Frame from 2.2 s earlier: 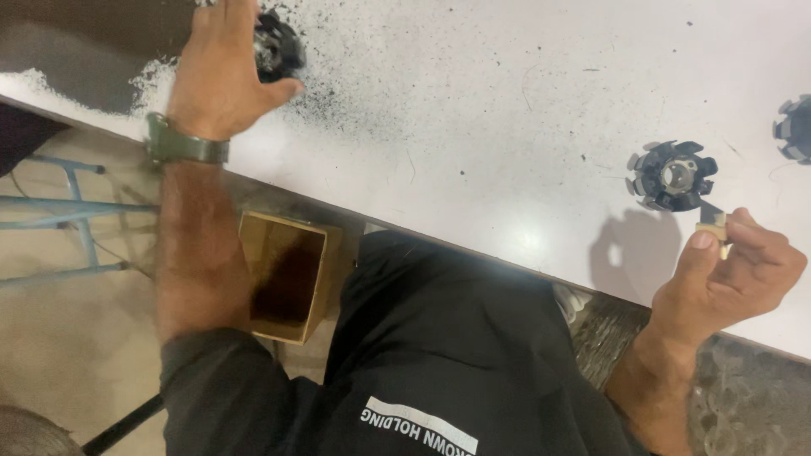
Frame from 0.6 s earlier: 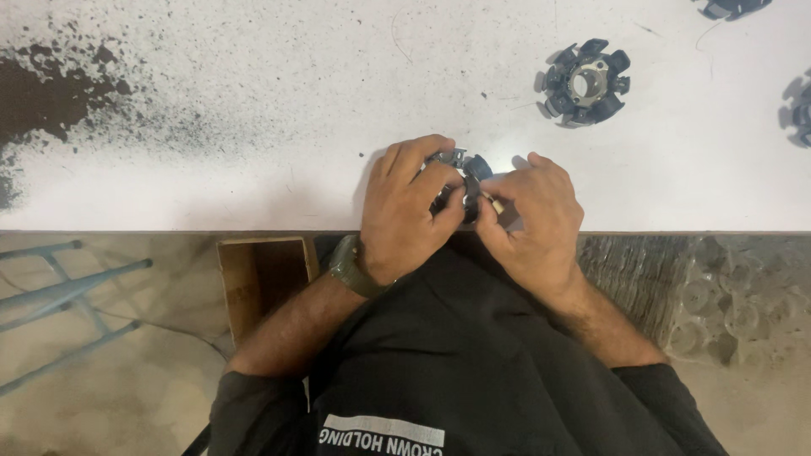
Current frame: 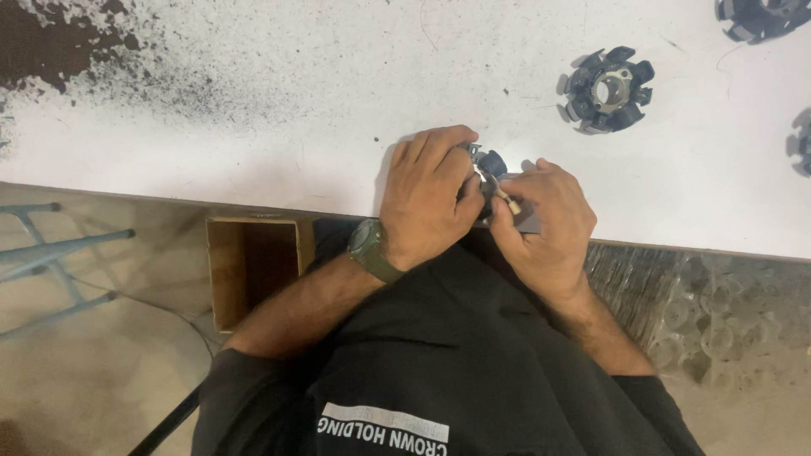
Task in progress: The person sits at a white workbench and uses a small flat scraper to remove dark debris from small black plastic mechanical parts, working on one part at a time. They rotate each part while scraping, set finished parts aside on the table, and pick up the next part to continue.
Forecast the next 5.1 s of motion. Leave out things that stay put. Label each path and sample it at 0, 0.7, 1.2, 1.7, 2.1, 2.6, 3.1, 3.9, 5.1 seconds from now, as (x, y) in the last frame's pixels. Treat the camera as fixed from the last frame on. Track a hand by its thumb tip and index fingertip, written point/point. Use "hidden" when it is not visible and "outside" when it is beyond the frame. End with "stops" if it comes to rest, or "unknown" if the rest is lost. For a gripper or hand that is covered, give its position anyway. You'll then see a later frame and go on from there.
small flat scraper blade: (507, 199) (526, 177) (514, 180) (511, 183) (509, 197) (502, 199) (493, 187) (510, 190) (716, 173)
black toothed ring part: (471, 182) (469, 182) (469, 181) (463, 185) (476, 188) (476, 189) (475, 188) (480, 185) outside
left hand: (470, 179)/(465, 169) (458, 175)/(442, 158) (463, 170)/(455, 150) (451, 169)/(453, 160) (460, 171)/(463, 158) (460, 174)/(461, 161) (454, 186)/(451, 175) (478, 183)/(475, 147) outside
right hand: (495, 196)/(508, 185) (519, 181)/(535, 171) (504, 177)/(515, 170) (499, 179)/(510, 172) (496, 190)/(505, 183) (493, 196)/(501, 190) (489, 195)/(496, 189) (503, 187)/(510, 180) (721, 178)/(737, 178)

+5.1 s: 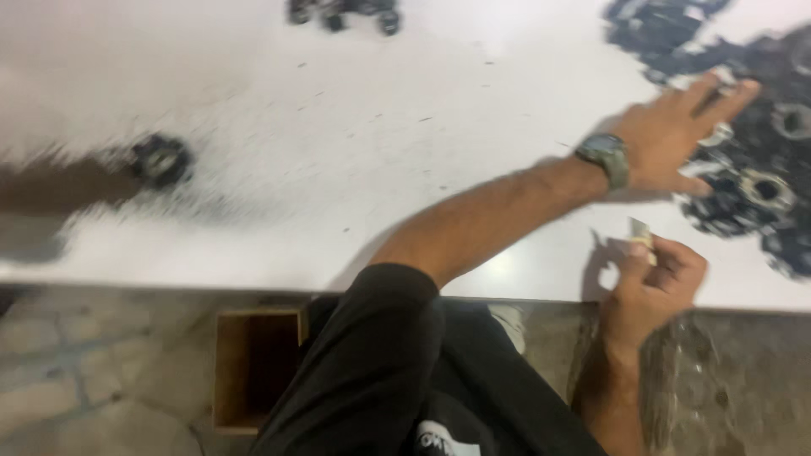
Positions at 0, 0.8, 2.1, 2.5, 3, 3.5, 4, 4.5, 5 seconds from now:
small flat scraper blade: (641, 239) (605, 220) (452, 257) (454, 262) (457, 258) (456, 258) (463, 249) (454, 245) (450, 256)
black toothed ring part: (161, 161) (169, 162) (423, 249) (425, 250) (435, 248) (439, 244) (433, 251) stops
left hand: (752, 182)/outside (186, 143)/(112, 110) (422, 254)/(420, 242) (423, 253)/(419, 245) (428, 250)/(424, 236) (434, 249)/(430, 231) (425, 238)/(422, 224) (427, 247)/(423, 239) (414, 242)/(408, 238)
right hand: (646, 243)/(659, 242) (608, 233)/(633, 226) (447, 258)/(452, 247) (449, 262)/(450, 250) (452, 260)/(453, 248) (455, 258)/(448, 250) (456, 246)/(460, 237) (452, 247)/(451, 236) (446, 256)/(444, 245)

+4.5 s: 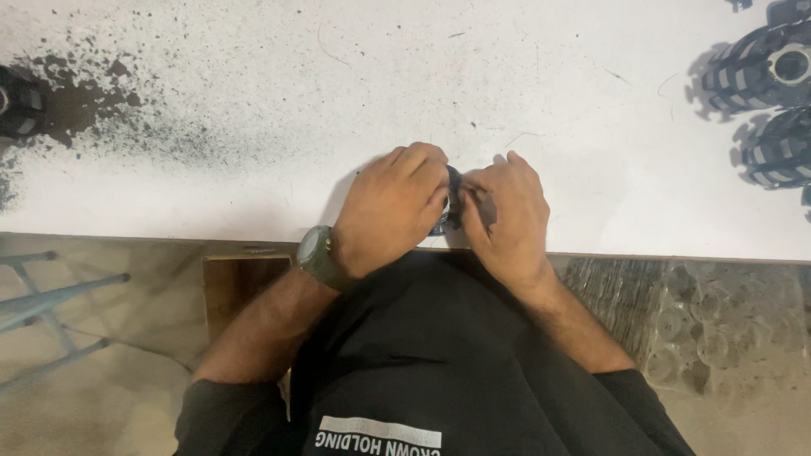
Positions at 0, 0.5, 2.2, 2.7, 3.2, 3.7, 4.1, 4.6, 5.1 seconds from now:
small flat scraper blade: (471, 190) (467, 203) (607, 150) (571, 165) (526, 190) (492, 220) stops
black toothed ring part: (437, 199) (439, 202) (658, 127) stops
black toothed ring part: (13, 101) (13, 101) outside (310, 94) (463, 192) (462, 198) stops
left hand: (442, 192)/(437, 182) (425, 186)/(420, 180) (42, 66)/outside (337, 111)/(278, 27) (467, 219)/(486, 165) (458, 204)/(457, 189) (458, 210)/(458, 199) (461, 200)/(457, 189) (457, 196)/(460, 183)
right hand: (468, 192)/(471, 180) (461, 202)/(462, 190) (608, 164)/(628, 153) (571, 177)/(596, 165) (525, 199)/(541, 186) (485, 217)/(494, 209) (482, 217)/(491, 206) (485, 214)/(494, 206) (485, 212)/(486, 204)

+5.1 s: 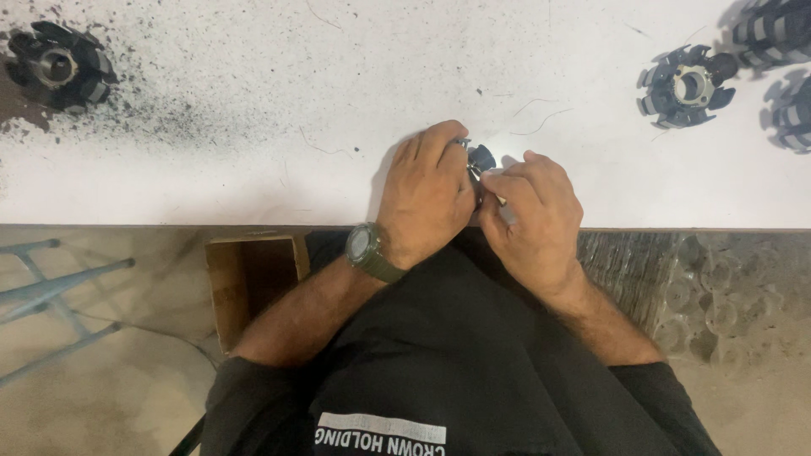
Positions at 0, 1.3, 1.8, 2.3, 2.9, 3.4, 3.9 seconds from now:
small flat scraper blade: (494, 194) (499, 192) (490, 187) (486, 188) (488, 186) (496, 185) (568, 140)
black toothed ring part: (466, 175) (462, 182) (460, 184) (463, 185) (471, 189) (481, 183) (605, 78)
left hand: (459, 171)/(462, 156) (452, 165)/(453, 147) (442, 174)/(444, 154) (446, 178)/(442, 167) (454, 188)/(448, 178) (456, 188)/(451, 179) (172, 94)/(2, 21)
right hand: (489, 187)/(491, 178) (487, 185)/(495, 177) (480, 187)/(487, 178) (481, 186)/(487, 177) (484, 187)/(490, 179) (489, 179)/(492, 172) (570, 144)/(584, 141)

